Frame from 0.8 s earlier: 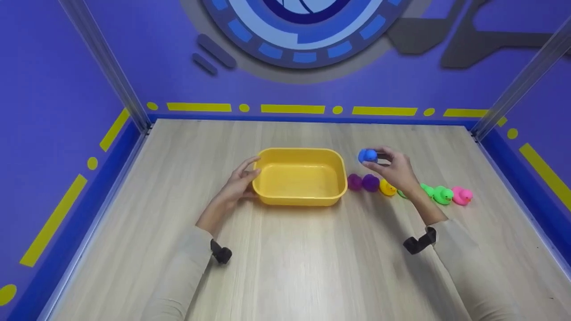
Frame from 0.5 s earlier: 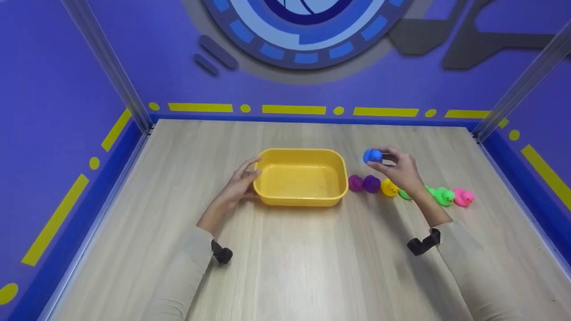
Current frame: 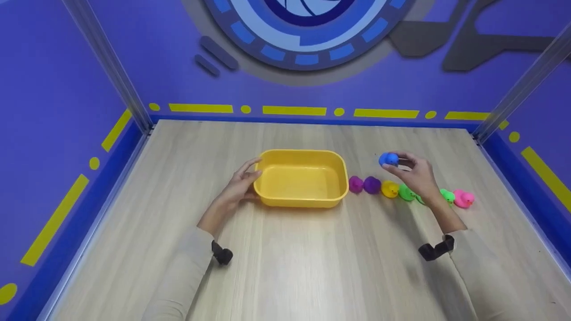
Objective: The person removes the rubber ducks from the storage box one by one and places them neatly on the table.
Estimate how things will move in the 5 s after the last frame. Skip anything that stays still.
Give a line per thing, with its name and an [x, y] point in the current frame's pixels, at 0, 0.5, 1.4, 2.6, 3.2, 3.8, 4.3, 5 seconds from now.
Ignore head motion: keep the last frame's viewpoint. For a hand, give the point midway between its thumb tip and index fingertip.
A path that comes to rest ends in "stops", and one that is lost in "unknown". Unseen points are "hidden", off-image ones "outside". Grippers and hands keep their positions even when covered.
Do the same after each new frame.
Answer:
blue rubber duck: [388, 160] [404, 163] [427, 165] [453, 178] [472, 184] [482, 189] [484, 199] [483, 201]
right hand: [389, 164] [404, 167] [428, 168] [453, 181] [470, 187] [482, 191] [483, 200] [482, 204]

